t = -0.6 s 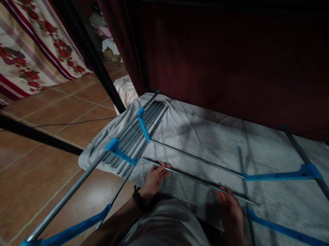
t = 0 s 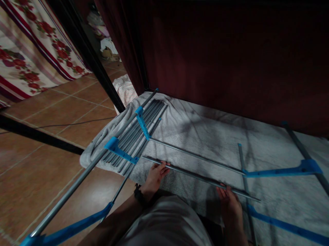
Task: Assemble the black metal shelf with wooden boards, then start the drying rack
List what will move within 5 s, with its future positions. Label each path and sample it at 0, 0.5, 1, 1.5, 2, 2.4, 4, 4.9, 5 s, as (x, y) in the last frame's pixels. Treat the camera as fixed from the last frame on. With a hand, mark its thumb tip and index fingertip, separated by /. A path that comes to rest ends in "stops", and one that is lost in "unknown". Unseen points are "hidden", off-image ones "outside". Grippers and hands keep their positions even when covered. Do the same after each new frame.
silver metal rod: (196, 177) (193, 174) (191, 172) (189, 170) (188, 170) (186, 171) (194, 177) stops
left hand: (166, 163)/(164, 164) (166, 162)/(164, 162) (161, 159)/(159, 156) (159, 159)/(158, 159) (161, 160)/(159, 160) (156, 161)/(154, 162) (159, 160)/(157, 162) stops
right hand: (226, 188)/(227, 190) (224, 187)/(225, 186) (225, 185)/(226, 184) (233, 186)/(233, 185) (239, 186)/(236, 187) (239, 187)/(237, 188) (232, 195)/(234, 191) unknown

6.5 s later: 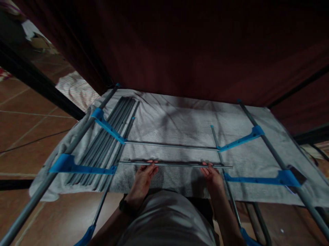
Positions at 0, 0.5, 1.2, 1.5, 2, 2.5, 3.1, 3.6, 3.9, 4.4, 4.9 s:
silver metal rod: (176, 164) (172, 165) (173, 163) (171, 162) (163, 159) (168, 159) (164, 158) (163, 154) (152, 145) (153, 132) (175, 126)
left hand: (155, 164)/(151, 163) (163, 166)/(162, 164) (162, 163)/(161, 163) (161, 161)/(159, 163) (154, 157)/(149, 161) (154, 156)/(150, 158) (155, 154)/(155, 154) (165, 153)/(162, 150) (171, 153)/(167, 147) (173, 158)/(170, 150) (171, 158)/(172, 149)
right hand: (208, 165)/(210, 166) (201, 166)/(202, 166) (202, 166)/(202, 167) (205, 165)/(203, 165) (215, 165)/(216, 165) (219, 168)/(220, 166) (217, 177)/(219, 173) (213, 180)/(214, 176) (200, 176)/(199, 173) (179, 179)/(176, 176) (176, 181)/(172, 175)

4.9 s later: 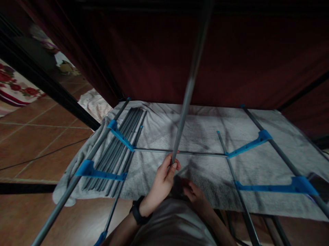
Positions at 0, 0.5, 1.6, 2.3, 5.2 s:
silver metal rod: (180, 133) (190, 138) (175, 166) (180, 170) (185, 166)
left hand: (177, 164)/(179, 155) (171, 163)/(170, 158) (162, 171)/(168, 167) (163, 174)/(171, 171) (146, 167)/(149, 162)
right hand: (183, 188)/(180, 182) (189, 180)/(188, 176) (206, 170)/(205, 168) (215, 170)/(215, 169) (227, 169)/(225, 169)

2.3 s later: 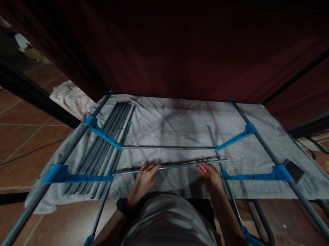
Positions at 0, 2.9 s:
left hand: (153, 171)/(162, 167) (135, 165)/(139, 159)
right hand: (205, 164)/(205, 162) (216, 162)/(214, 161)

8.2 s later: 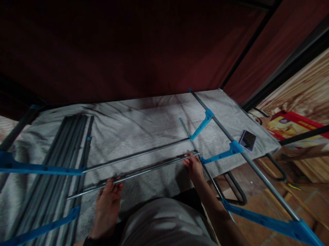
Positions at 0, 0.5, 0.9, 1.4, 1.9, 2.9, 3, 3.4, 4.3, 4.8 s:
silver metal rod: (144, 172) (142, 176) (143, 177) (143, 179) (143, 178) (150, 168) (151, 168) (150, 169) (152, 170) (154, 168)
left hand: (113, 180)/(112, 183) (112, 183)/(110, 186) (112, 185)/(110, 186) (111, 187)/(111, 187) (113, 186)/(111, 188) (100, 185)/(99, 183) (97, 186)/(97, 184) (96, 185)/(93, 187) (94, 185)/(81, 188) (97, 189)/(99, 182)
right hand: (190, 153)/(191, 155) (190, 158)/(191, 160) (191, 161)/(192, 162) stops

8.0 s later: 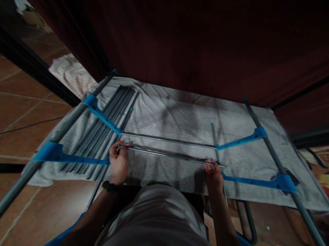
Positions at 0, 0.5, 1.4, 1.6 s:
left hand: (126, 147)/(121, 144) (126, 147)/(119, 145) (132, 148)/(128, 150) (136, 149)/(134, 149)

